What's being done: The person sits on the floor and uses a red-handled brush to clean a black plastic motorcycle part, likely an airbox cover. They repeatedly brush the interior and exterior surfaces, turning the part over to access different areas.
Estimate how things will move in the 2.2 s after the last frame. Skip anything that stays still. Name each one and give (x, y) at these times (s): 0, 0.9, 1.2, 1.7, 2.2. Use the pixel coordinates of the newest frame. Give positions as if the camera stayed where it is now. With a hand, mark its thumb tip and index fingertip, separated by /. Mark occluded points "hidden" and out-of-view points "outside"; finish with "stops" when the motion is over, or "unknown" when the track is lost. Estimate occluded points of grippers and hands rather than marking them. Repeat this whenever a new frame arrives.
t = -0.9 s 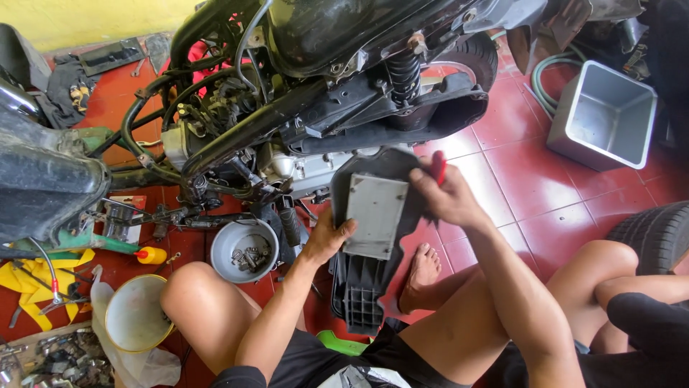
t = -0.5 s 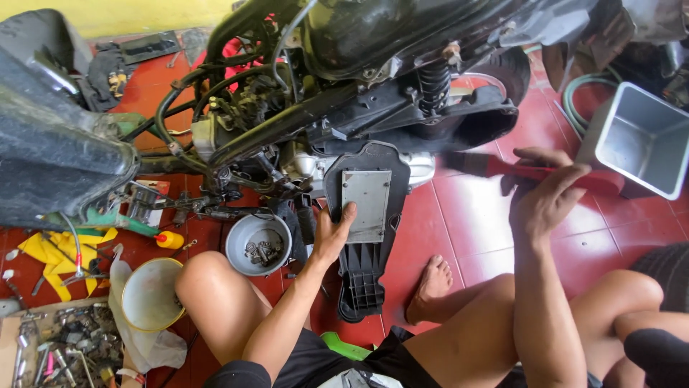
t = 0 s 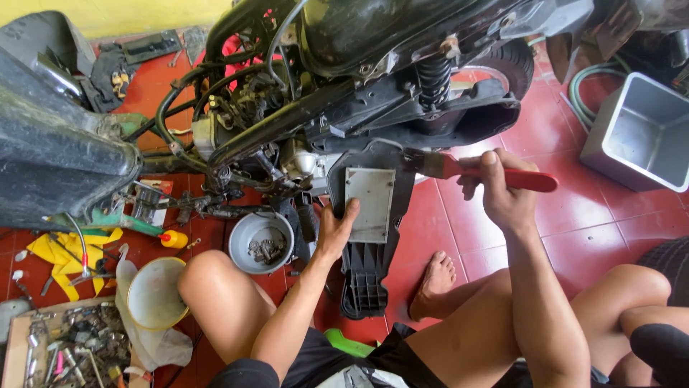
red-handled brush: (481, 171) (429, 224) (444, 218) (442, 213) (451, 191)
left hand: (360, 198)/(348, 220) (340, 190)/(338, 193) (360, 181)/(359, 189) (371, 200)/(355, 222) (385, 208)/(366, 204)
right hand: (472, 153)/(456, 173) (402, 211)/(400, 212) (419, 210)/(412, 213) (419, 205)/(416, 209) (430, 175)/(419, 178)

